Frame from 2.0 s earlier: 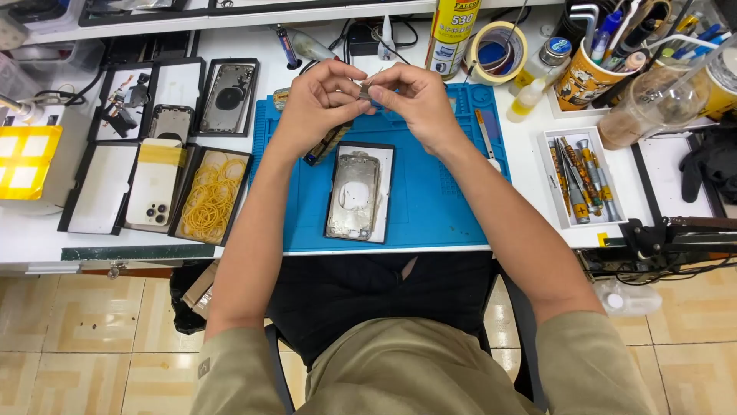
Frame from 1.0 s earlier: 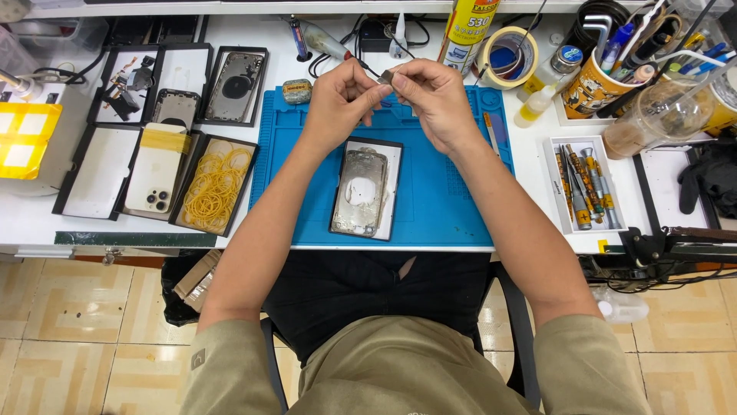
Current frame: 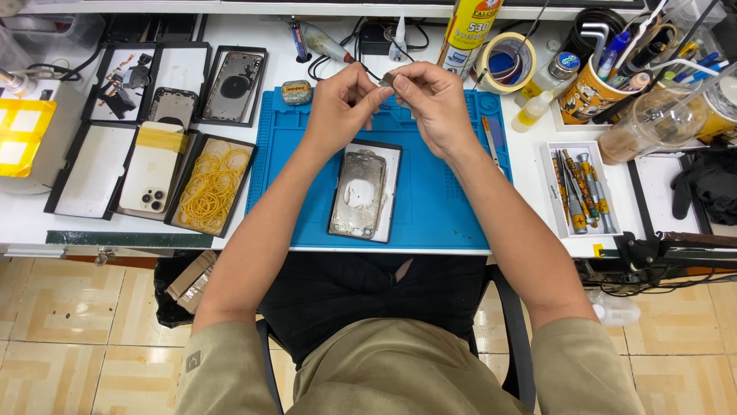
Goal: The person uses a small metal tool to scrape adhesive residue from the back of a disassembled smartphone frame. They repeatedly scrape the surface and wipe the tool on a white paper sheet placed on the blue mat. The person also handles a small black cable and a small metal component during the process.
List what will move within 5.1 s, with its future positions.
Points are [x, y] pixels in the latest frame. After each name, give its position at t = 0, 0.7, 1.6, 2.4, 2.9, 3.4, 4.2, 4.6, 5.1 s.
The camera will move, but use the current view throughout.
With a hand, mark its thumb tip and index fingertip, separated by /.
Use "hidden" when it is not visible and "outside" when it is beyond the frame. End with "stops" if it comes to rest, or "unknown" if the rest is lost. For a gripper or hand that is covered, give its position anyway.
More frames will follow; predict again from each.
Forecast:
small T-shaped metal scraper blade: [388, 80] [387, 81] [388, 80] [391, 79] [391, 81] [392, 81] [394, 83] [388, 87] [390, 95]
left hand: [390, 92]/[372, 101] [389, 93]/[377, 96] [391, 94]/[385, 91] [391, 92]/[366, 108] [393, 92]/[371, 108] [393, 93]/[376, 107] [393, 94]/[373, 115] [390, 100]/[385, 96] [381, 98]/[378, 88]

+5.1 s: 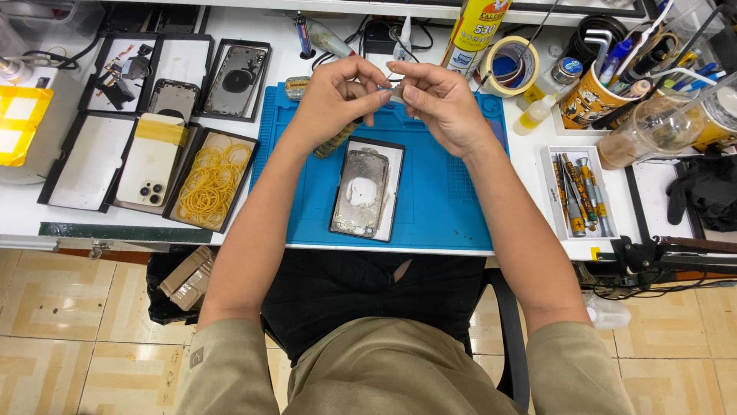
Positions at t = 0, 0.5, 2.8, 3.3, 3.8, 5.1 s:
black and yellow rotary tool with thin metal rod: [336, 138] [340, 133] [375, 143] [391, 110] [377, 107] [402, 172]
small T-shaped metal scraper blade: [398, 93] [393, 107] hidden hidden hidden [414, 113]
left hand: [390, 96]/[387, 87] [389, 85]/[370, 50] unknown
right hand: [403, 92]/[391, 66] [397, 108]/[380, 74] [368, 148]/[350, 112] [389, 100]/[375, 81] [376, 104]/[363, 75] [392, 191]/[370, 167]

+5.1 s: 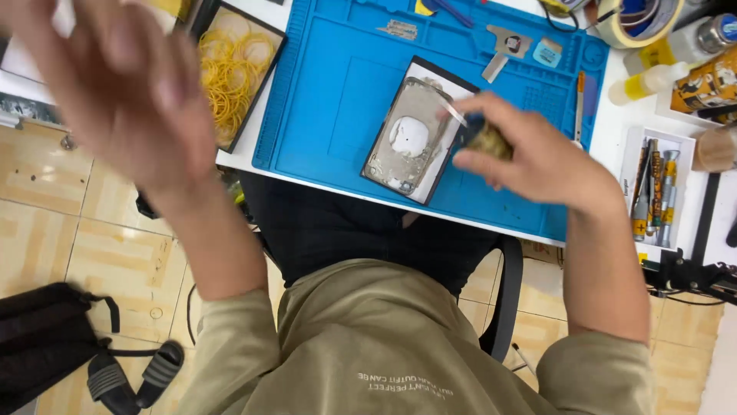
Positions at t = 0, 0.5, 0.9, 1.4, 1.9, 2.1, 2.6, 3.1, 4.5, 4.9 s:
black and yellow rotary tool with thin metal rod: [481, 137] [449, 194] [439, 192] [445, 195] [442, 195] [440, 195] [439, 195] [441, 194] stops
right hand: [460, 159]/[439, 119] [437, 207]/[407, 161] [433, 205]/[402, 161] [428, 206]/[401, 163] [427, 208]/[399, 164] [426, 208]/[397, 165] [425, 209]/[398, 165] [425, 206]/[399, 161] [418, 200]/[397, 156] [418, 202]/[396, 156]

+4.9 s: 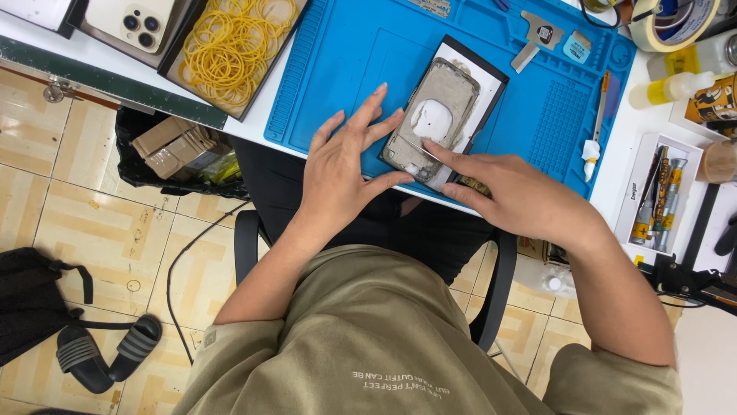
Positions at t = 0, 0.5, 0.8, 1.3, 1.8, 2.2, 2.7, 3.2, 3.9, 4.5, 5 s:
black and yellow rotary tool with thin metal rod: [469, 182] [471, 182] [470, 185] [470, 188] [470, 189] [464, 199] [473, 183] [465, 186] [465, 190] stops
left hand: [415, 179]/[381, 100] [415, 178]/[382, 99] [415, 179]/[380, 98] [415, 179]/[381, 97] [416, 178]/[380, 98] [406, 185]/[404, 100] [411, 179]/[420, 116] stops
right hand: [444, 193]/[422, 143] [444, 190]/[422, 144] [443, 194]/[421, 146] [443, 197]/[418, 149] [444, 198]/[416, 154] [436, 207]/[412, 162] [445, 186]/[424, 141] [435, 189]/[417, 146] [434, 196]/[413, 151] [435, 195]/[412, 151] [434, 201]/[411, 157]

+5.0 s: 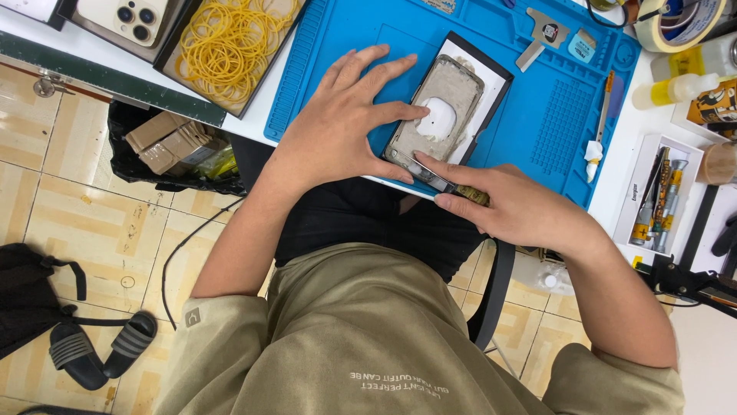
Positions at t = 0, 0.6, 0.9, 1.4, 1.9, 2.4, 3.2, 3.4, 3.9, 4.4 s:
black and yellow rotary tool with thin metal rod: [471, 194] [472, 194] [471, 195] [474, 196] [471, 199] [461, 216] [436, 231] [437, 234] [455, 236] [441, 237]
right hand: [438, 203]/[414, 158] [439, 203]/[413, 158] [438, 201]/[413, 159] [440, 203]/[416, 161] [438, 206]/[417, 165] [427, 212]/[413, 168] [413, 207]/[404, 162] [414, 207]/[403, 161] stops

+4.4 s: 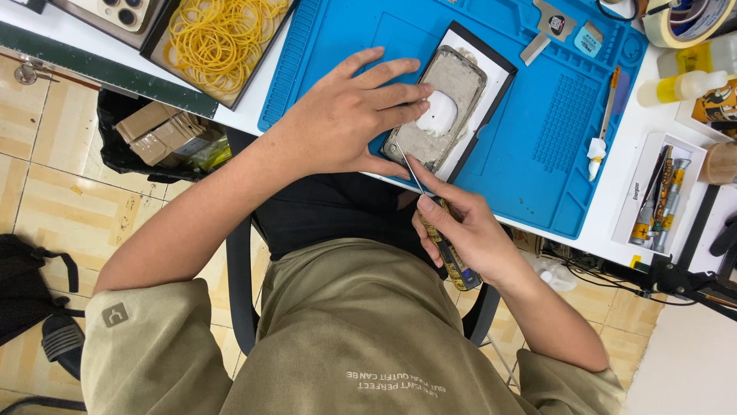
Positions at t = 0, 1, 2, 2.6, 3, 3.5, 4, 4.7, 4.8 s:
black and yellow rotary tool with thin metal rod: [442, 236] [468, 212] [473, 211] [475, 204] [475, 195] stops
right hand: [420, 204]/[407, 156] [432, 203]/[410, 158] [434, 217]/[412, 168] [438, 211]/[413, 165] [440, 201]/[413, 157] stops

